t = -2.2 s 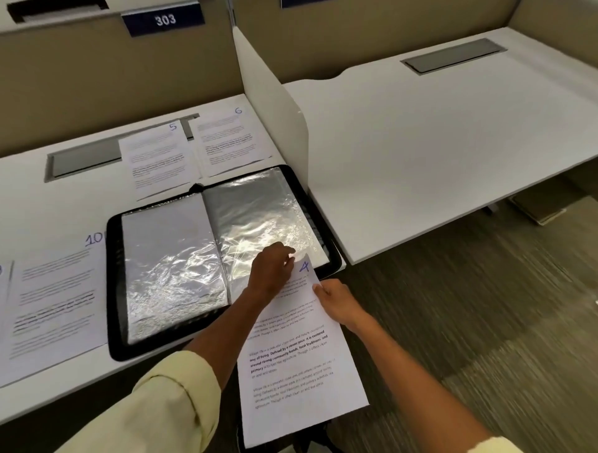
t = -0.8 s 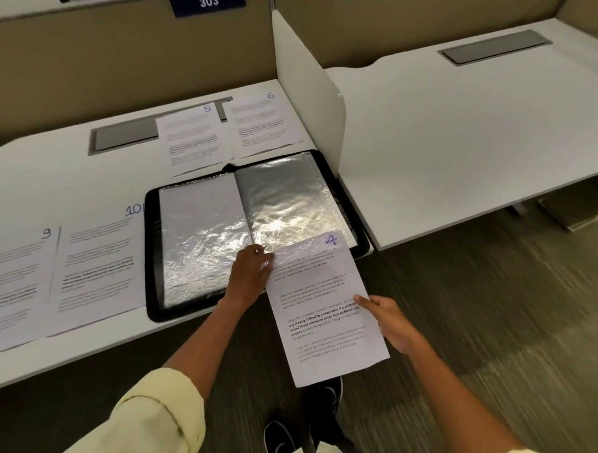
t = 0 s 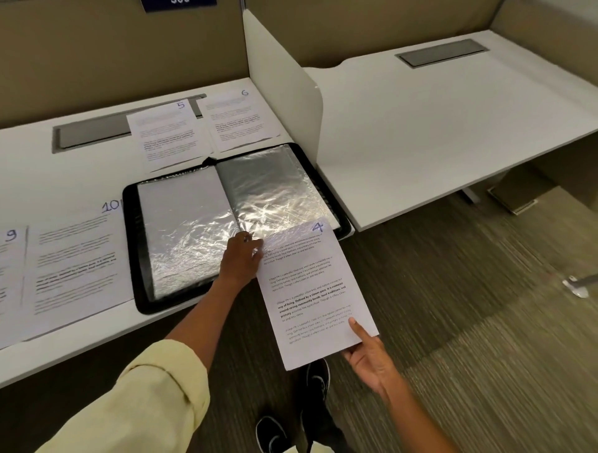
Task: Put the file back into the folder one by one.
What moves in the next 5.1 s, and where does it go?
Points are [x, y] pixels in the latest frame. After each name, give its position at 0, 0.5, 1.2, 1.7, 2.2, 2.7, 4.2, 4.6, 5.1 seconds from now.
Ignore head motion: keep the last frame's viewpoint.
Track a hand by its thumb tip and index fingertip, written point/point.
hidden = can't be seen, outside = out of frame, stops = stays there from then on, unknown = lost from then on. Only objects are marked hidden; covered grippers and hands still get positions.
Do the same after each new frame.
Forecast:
printed sheet numbered 4: [314, 290] [309, 281] [314, 283] [311, 282] [305, 259] [301, 254] [278, 202] [276, 199] [270, 189]
left hand: [260, 254]/[261, 247] [258, 251]/[259, 247] [280, 248]/[280, 230] [301, 233]/[303, 227] [301, 228]/[306, 228] [269, 248]/[269, 249] [263, 250]/[263, 249] stops
right hand: [346, 326]/[343, 318] [324, 324]/[329, 313] [324, 325]/[327, 314] [330, 321]/[335, 308] [321, 293]/[323, 285] [314, 303]/[317, 298] [289, 249]/[290, 249] [288, 250]/[288, 249] [283, 235]/[283, 231]

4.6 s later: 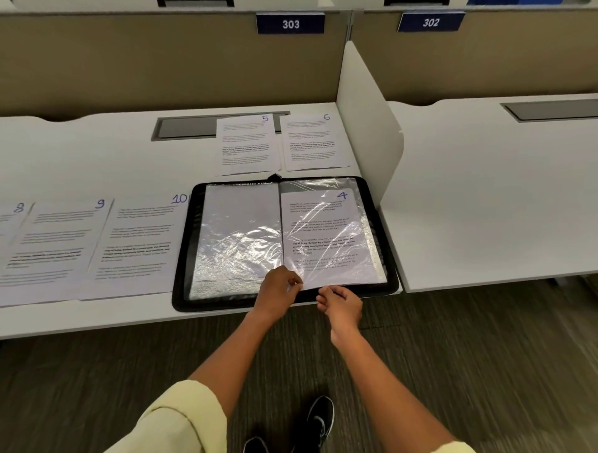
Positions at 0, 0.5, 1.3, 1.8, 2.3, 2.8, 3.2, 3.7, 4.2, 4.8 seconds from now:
printed sheet numbered 4: [327, 235] [323, 224] [325, 223] [325, 223] [320, 221] [298, 193] [249, 205] [244, 233] [260, 244] [258, 270]
clear plastic folder sleeve: [330, 232] [328, 232] [328, 231] [325, 232] [315, 233] [292, 204] [247, 216] [246, 245] [268, 258] [261, 279]
left hand: [300, 285]/[300, 283] [298, 284]/[300, 282] [305, 284]/[303, 282] [328, 279]/[318, 283] [329, 246]/[325, 255] [291, 205]/[286, 222] [226, 223]/[224, 231] [198, 251]/[193, 260] [210, 216]/[200, 208] [222, 177]/[209, 162]
right hand: [324, 291]/[325, 289] [324, 273]/[325, 270] [355, 270]/[357, 274] [367, 267]/[369, 273] [351, 249]/[355, 247] [275, 239]/[276, 232] [250, 245]/[261, 226] [252, 260]/[257, 249] [245, 242]/[254, 247] [244, 194]/[257, 182]

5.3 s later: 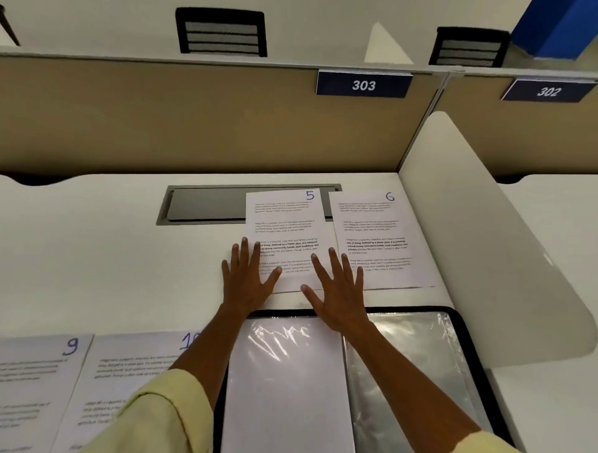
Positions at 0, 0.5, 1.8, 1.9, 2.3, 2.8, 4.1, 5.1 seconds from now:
printed sheet numbered 5: [288, 239] [288, 239] [303, 231] [304, 237] [323, 266] [345, 409] outside outside
left hand: [279, 270]/[255, 241] [279, 269]/[255, 241] [273, 256]/[248, 237] [266, 251]/[244, 239] [283, 281]/[271, 266] [287, 405]/[290, 393] outside outside
right hand: [306, 285]/[317, 253] [299, 235]/[310, 213] [323, 232]/[337, 215] [327, 239]/[342, 220] [346, 272]/[364, 251] [382, 412]/[403, 376] outside outside

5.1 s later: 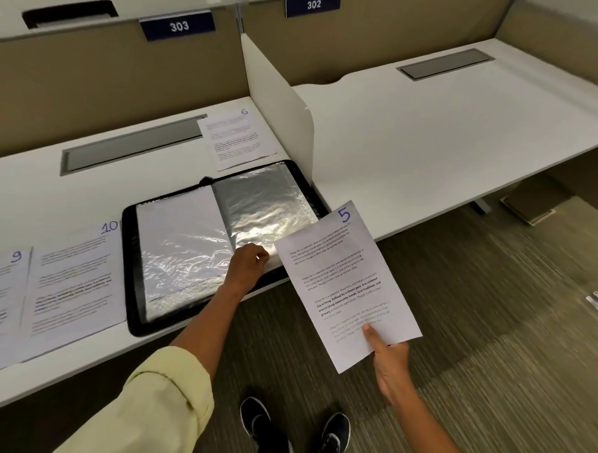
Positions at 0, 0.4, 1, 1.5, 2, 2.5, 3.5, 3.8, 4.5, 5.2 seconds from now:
printed sheet numbered 5: [348, 283] [351, 287] [340, 294] [324, 312] [298, 336] [291, 333] [297, 317] [301, 318] [300, 316] [293, 313]
left hand: [266, 257]/[267, 258] [257, 255]/[258, 256] [252, 264]/[254, 256] [255, 264]/[264, 256] [258, 262]/[265, 250] [263, 267]/[268, 259] [274, 253]/[284, 241] [288, 252]/[292, 250] [302, 236]/[303, 240] [300, 234]/[301, 236]
right hand: [361, 330]/[375, 313] [365, 333]/[380, 314] [359, 338]/[375, 322] [339, 366]/[352, 355] [323, 383]/[325, 372] [302, 383]/[314, 374] [365, 305]/[323, 311] [324, 286]/[317, 284] [318, 267]/[315, 281] [311, 267]/[310, 280]

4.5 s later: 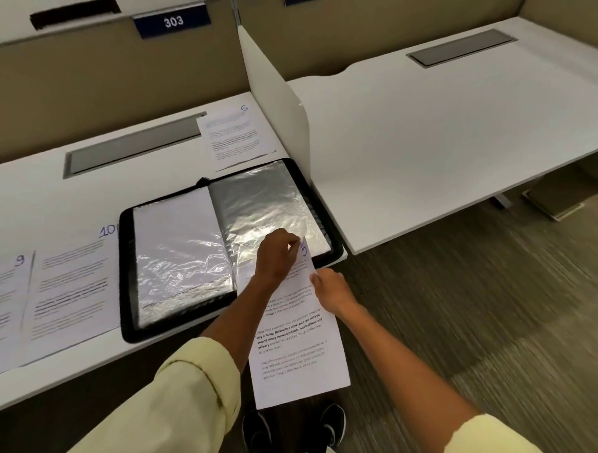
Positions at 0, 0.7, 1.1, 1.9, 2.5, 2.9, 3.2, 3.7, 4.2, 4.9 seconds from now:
printed sheet numbered 5: [293, 325] [286, 322] [288, 320] [327, 329] [338, 348] [320, 355] [308, 351] [283, 345] [273, 337] [290, 327]
left hand: [296, 241]/[298, 245] [294, 239]/[296, 241] [294, 235]/[288, 237] [284, 240]/[276, 234] [276, 263]/[277, 257] [272, 267]/[272, 266] [269, 266]/[271, 264] [267, 263]/[272, 260] [267, 261]/[270, 261] [284, 246]/[285, 246]
right hand: [313, 274]/[310, 288] [305, 274]/[305, 288] [310, 274]/[304, 286] [350, 282]/[336, 276] [376, 302]/[363, 303] [359, 310]/[346, 310] [347, 305]/[331, 304] [321, 294]/[308, 303] [306, 284]/[297, 290] [304, 274]/[303, 282]

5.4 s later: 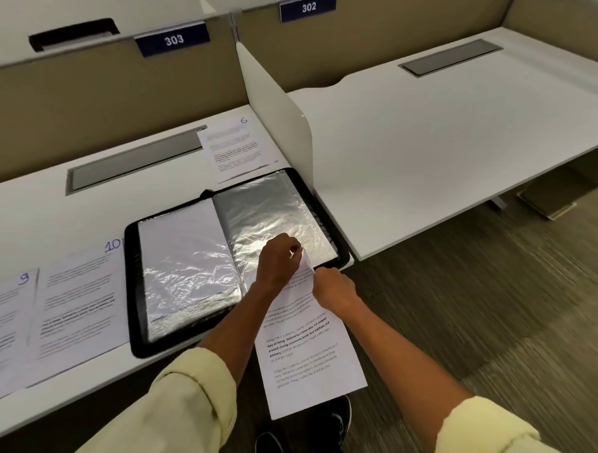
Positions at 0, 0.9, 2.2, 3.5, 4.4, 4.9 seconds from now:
printed sheet numbered 5: [304, 334] [311, 325] [306, 325] [292, 289] [273, 247] [273, 236]
left hand: [296, 249]/[298, 252] [283, 279]/[283, 271] [257, 292]/[250, 270] [264, 300]/[253, 274] [266, 303]/[254, 273] [267, 306]/[255, 274]
right hand: [319, 282]/[319, 285] [322, 267]/[325, 285] [327, 366]/[333, 352] [305, 335]/[311, 322] [284, 290]/[291, 288] [284, 281]/[286, 282]

